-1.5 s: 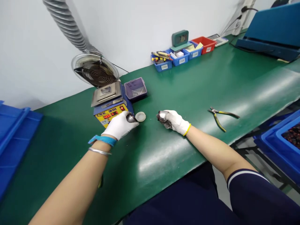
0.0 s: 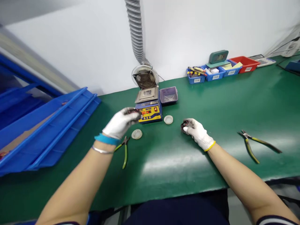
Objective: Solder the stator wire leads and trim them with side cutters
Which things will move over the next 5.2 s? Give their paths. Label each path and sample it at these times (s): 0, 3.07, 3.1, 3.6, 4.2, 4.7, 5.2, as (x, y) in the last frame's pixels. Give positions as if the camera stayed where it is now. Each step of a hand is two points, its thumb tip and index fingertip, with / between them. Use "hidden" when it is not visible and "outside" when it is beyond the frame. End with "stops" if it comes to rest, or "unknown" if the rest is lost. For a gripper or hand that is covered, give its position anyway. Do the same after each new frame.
small round white container: (137, 134) (137, 134) (137, 134) (137, 134) (177, 146) (170, 115) (172, 115)

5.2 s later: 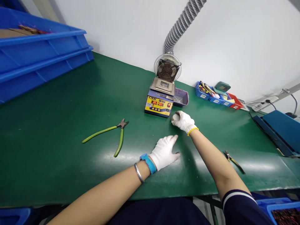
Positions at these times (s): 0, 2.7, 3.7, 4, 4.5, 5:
small round white container: (176, 117) (159, 125) stops
yellow-and-black side cutters: (232, 161) (232, 161) (215, 139) (230, 137) (231, 136) (220, 138)
left hand: (179, 153)/(178, 136) (186, 144)/(178, 133) (195, 156)/(188, 143) (230, 170)/(225, 155) (195, 142)/(181, 134) (196, 152)/(187, 140)
right hand: (172, 122)/(176, 113) (212, 192)/(209, 189) (213, 145)/(216, 138) (227, 140)/(230, 136) (227, 139)/(231, 135) (219, 143)/(220, 136)

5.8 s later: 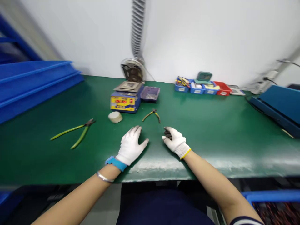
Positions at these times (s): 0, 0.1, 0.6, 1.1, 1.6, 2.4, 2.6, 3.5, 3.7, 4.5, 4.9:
left hand: (147, 139)/(142, 128) (168, 149)/(166, 135) unknown
right hand: (163, 137)/(164, 128) (177, 151)/(179, 140) outside outside outside outside outside outside outside outside outside

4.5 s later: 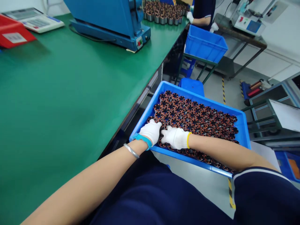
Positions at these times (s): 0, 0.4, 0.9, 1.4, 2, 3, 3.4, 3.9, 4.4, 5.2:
bunch of copper-wound stators: (162, 134) (163, 126) (59, 129) hidden hidden hidden hidden hidden hidden hidden
bunch of copper-wound stators: hidden hidden hidden hidden (187, 145) (194, 146) (195, 146) (194, 147) (192, 147) (193, 139)
left hand: (158, 131)/(159, 128) (157, 129)/(162, 118) (39, 138)/(46, 118) unknown
right hand: (171, 143)/(163, 144) (174, 141)/(166, 140) (86, 143)/(71, 146) unknown

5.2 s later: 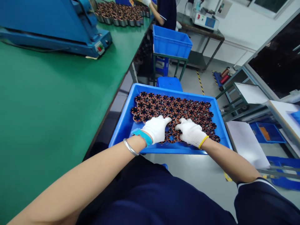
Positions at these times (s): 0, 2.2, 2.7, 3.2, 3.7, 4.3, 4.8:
bunch of copper-wound stators: hidden (210, 145) (209, 140) (214, 138) (211, 137) (208, 138) (201, 138)
left hand: (162, 135)/(170, 120) (153, 152)/(151, 130) (199, 147)/(199, 133) (206, 145)/(207, 132) (204, 141)/(207, 134) (204, 142)/(203, 138) (194, 143)/(193, 138)
right hand: (182, 134)/(177, 131) (168, 137)/(175, 116) (213, 148)/(210, 132) (215, 147)/(209, 132) (210, 144)/(206, 132) (210, 144)/(205, 132) (202, 144)/(199, 131)

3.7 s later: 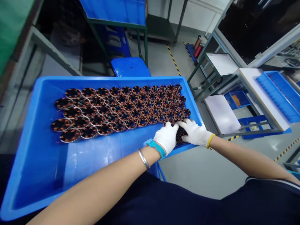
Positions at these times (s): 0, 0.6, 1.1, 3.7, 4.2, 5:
bunch of copper-wound stators: (181, 133) (178, 134) (166, 139) hidden hidden hidden
left hand: (174, 138)/(177, 127) (174, 140)/(174, 134) (160, 147)/(160, 140) unknown
right hand: (183, 138)/(178, 124) (183, 138)/(176, 124) (172, 144)/(167, 127) unknown

